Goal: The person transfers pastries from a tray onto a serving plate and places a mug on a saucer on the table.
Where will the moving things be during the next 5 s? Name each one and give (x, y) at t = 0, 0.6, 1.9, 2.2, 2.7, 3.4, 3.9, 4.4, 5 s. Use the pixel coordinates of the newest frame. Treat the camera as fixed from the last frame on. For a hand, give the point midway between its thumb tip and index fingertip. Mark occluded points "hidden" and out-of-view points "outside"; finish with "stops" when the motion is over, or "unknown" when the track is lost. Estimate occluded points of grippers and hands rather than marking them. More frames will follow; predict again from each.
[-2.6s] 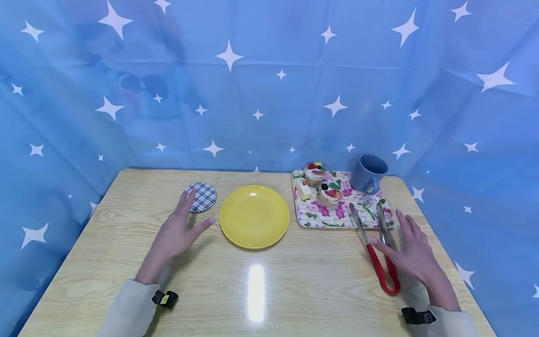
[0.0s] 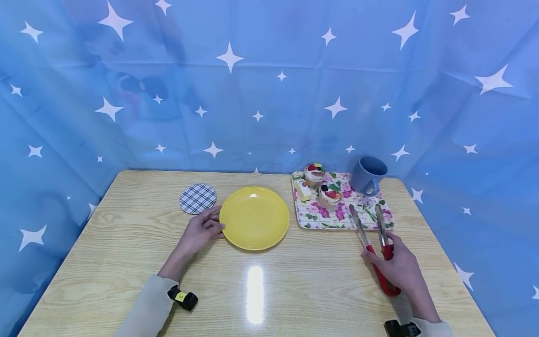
metal tongs with red handles: (378, 247) (379, 244) (373, 226) (369, 222) (365, 220) (360, 218) stops
right hand: (384, 241) (384, 240) (376, 222) (373, 220) (369, 218) (362, 216) stops

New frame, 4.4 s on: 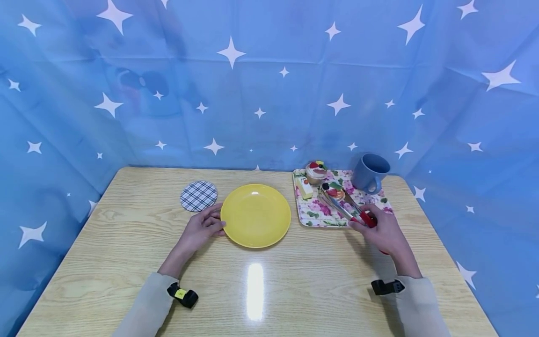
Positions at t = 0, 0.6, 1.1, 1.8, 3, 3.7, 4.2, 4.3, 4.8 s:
metal tongs with red handles: (359, 215) (359, 215) (358, 214) (356, 212) (345, 210) (336, 210) (331, 208) (329, 208) (322, 208)
round fruit tart with green leaf: (332, 193) (332, 193) (331, 191) (329, 189) (317, 187) (308, 187) (303, 186) (301, 186) (295, 187)
right hand: (361, 217) (362, 217) (363, 215) (360, 214) (348, 212) (338, 211) (333, 211) (331, 211) (326, 211)

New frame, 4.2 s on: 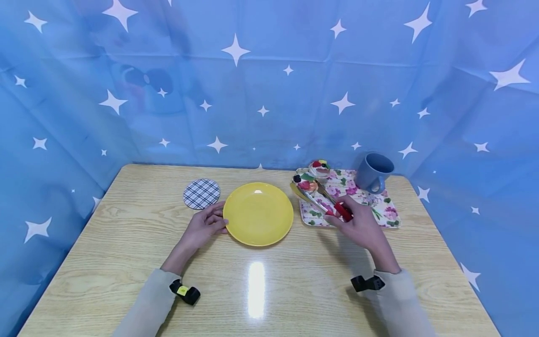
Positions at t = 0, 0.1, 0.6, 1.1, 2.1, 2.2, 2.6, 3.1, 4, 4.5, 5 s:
metal tongs with red handles: (334, 208) (332, 208) (325, 208) (319, 208) (304, 208) (302, 208) (297, 208) (291, 209) stops
round fruit tart with green leaf: (306, 185) (304, 185) (297, 186) (290, 186) (274, 188) (273, 188) (268, 188) (263, 189) (256, 194) stops
right hand: (336, 211) (334, 210) (329, 210) (321, 211) (306, 210) (305, 210) (300, 210) (294, 211) (287, 213) (289, 213) (291, 211)

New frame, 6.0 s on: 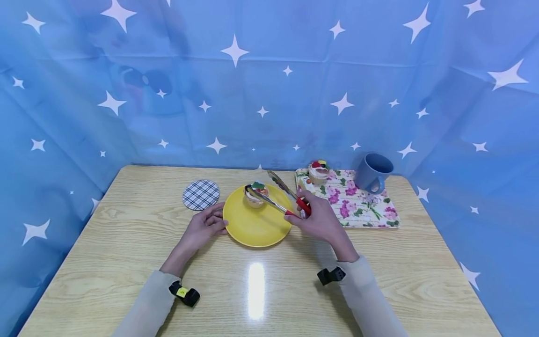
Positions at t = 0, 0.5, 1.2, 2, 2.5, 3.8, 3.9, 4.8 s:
metal tongs with red handles: (293, 206) (297, 205) (305, 205) (317, 204) (322, 204) (330, 209) stops
right hand: (297, 208) (300, 205) (310, 206) (321, 205) (327, 204) (335, 213) stops

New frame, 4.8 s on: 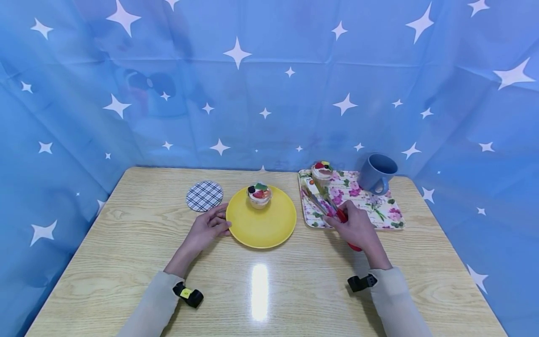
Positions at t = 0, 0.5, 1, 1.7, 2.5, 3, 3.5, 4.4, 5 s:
metal tongs with red handles: (334, 213) (334, 213) (335, 212) (336, 212) (332, 212) (327, 212) (323, 212) (319, 213) (314, 215)
yellow and white cake slice: (312, 187) (312, 187) (312, 186) (312, 186) (307, 184) (302, 184) (297, 184) (290, 184) (283, 185)
right hand: (339, 216) (339, 216) (340, 216) (340, 216) (337, 216) (332, 217) (328, 218) (323, 218) (317, 220)

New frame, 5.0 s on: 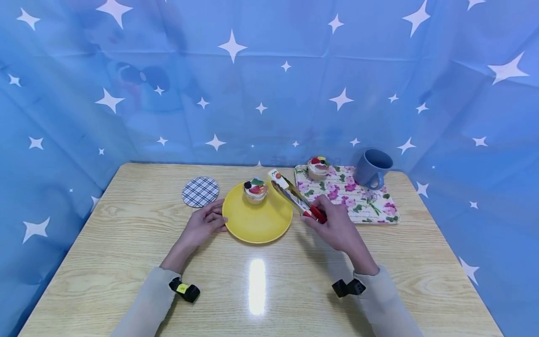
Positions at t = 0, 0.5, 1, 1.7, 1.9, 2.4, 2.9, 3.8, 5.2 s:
metal tongs with red handles: (310, 211) (304, 213) (296, 215) (286, 218) (284, 219) (277, 222) (274, 226) (272, 231) (277, 226)
yellow and white cake slice: (280, 181) (272, 183) (263, 185) (252, 188) (249, 190) (243, 196) (240, 200) (241, 207) (241, 207)
right hand: (313, 215) (307, 218) (300, 220) (291, 224) (288, 226) (282, 229) (278, 231) (277, 238) (282, 233)

